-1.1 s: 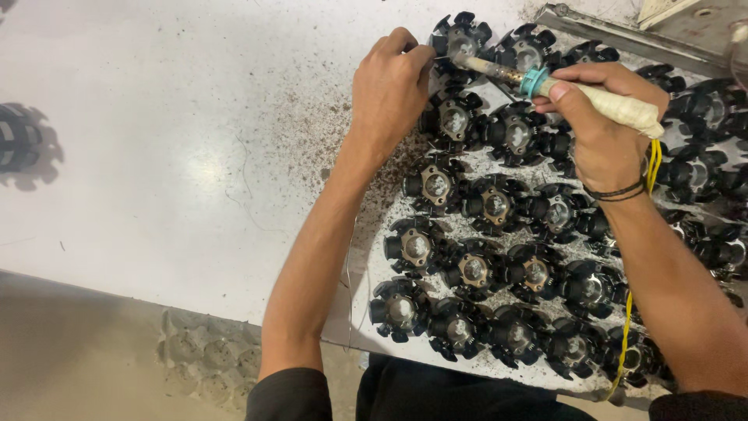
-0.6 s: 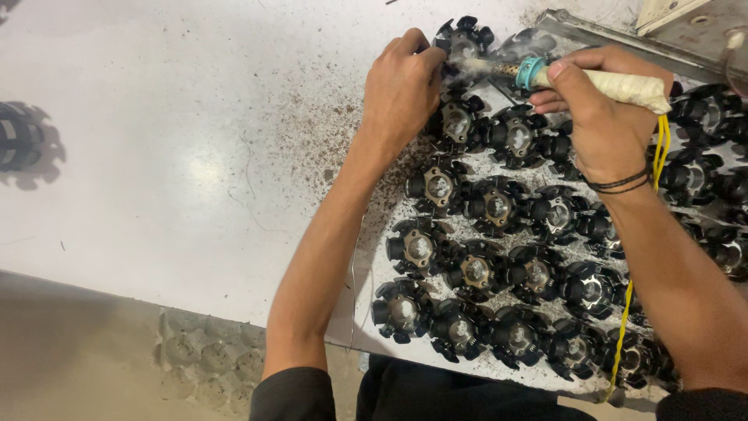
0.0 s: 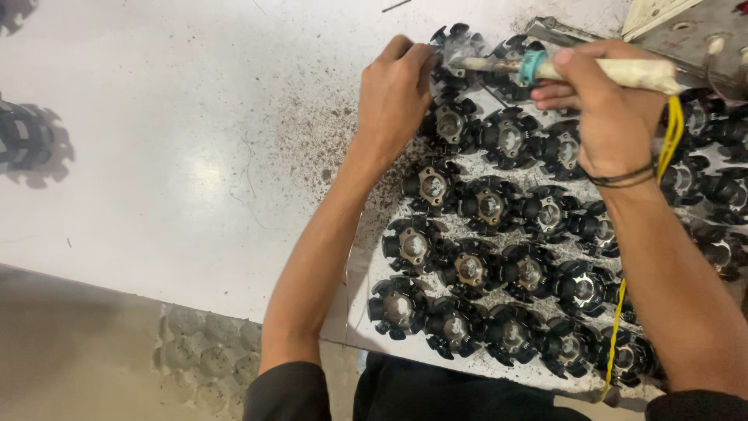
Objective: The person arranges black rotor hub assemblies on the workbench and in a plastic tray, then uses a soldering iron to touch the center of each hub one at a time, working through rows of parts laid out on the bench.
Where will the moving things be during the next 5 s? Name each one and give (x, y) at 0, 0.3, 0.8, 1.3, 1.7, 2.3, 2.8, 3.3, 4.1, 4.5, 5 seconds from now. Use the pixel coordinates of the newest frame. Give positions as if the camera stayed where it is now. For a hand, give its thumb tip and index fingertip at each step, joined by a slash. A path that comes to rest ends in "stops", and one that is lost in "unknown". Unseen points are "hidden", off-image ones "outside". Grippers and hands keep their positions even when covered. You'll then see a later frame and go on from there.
soldering iron with taped handle and teal collar: (559, 69) (548, 176) (537, 167) (569, 200) (521, 254) (516, 241) (508, 321) (478, 337) (485, 391) (465, 408) (507, 360)
thin solder wire: (438, 58) (433, 127) (437, 137) (412, 169) (418, 201) (417, 202) (397, 263) (404, 265) (378, 326) (384, 327) (329, 366)
left hand: (429, 60)/(430, 59) (413, 142)/(428, 127) (410, 150)/(425, 137) (397, 174)/(408, 170) (390, 215)/(410, 195) (402, 214)/(408, 198) (369, 281)/(389, 258) (386, 281)/(399, 263) (351, 341)/(370, 321) (367, 340)/(378, 326) (330, 377)/(337, 368)
right hand: (568, 59)/(563, 57) (551, 172)/(548, 164) (540, 160)/(536, 153) (575, 189)/(566, 176) (526, 253)/(530, 243) (521, 243)/(525, 230) (512, 325)/(519, 312) (472, 345)/(482, 325) (489, 396)/(492, 375) (461, 410)/(469, 390) (519, 370)/(502, 336)

